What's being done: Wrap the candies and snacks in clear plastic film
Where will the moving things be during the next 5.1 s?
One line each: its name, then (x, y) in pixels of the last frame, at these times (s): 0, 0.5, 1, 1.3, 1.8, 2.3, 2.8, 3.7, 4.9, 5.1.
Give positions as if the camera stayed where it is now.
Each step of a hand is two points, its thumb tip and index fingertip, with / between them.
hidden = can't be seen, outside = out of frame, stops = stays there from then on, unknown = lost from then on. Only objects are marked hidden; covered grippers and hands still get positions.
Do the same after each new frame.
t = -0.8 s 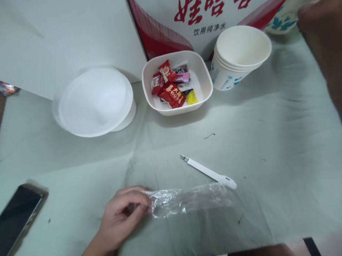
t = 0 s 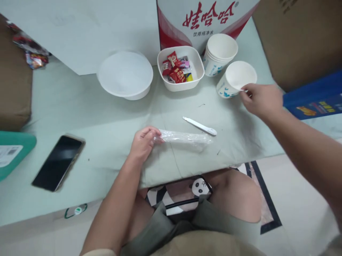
clear plastic film: (182, 139) (157, 152) (172, 145) (188, 144) (192, 149) (179, 149) (177, 140) hidden hidden hidden
single white paper cup with blue leaf print: (236, 80) (227, 84) stops
left hand: (160, 132)/(158, 135) (152, 151)/(148, 139) (155, 139)/(151, 139) (179, 158)/(179, 160) (188, 155)/(190, 158) (186, 149)/(176, 149) (182, 142)/(175, 140) (151, 136)/(151, 141) (61, 141)/(72, 152) (60, 146)/(67, 154)
right hand: (243, 93)/(245, 88) (166, 172)/(161, 162) (190, 158)/(188, 166) (195, 141)/(186, 129) (189, 157)/(191, 164) (180, 154)/(177, 160) (179, 148)/(175, 140) (206, 66)/(195, 69) (53, 69)/(50, 64) (43, 70)/(46, 55)

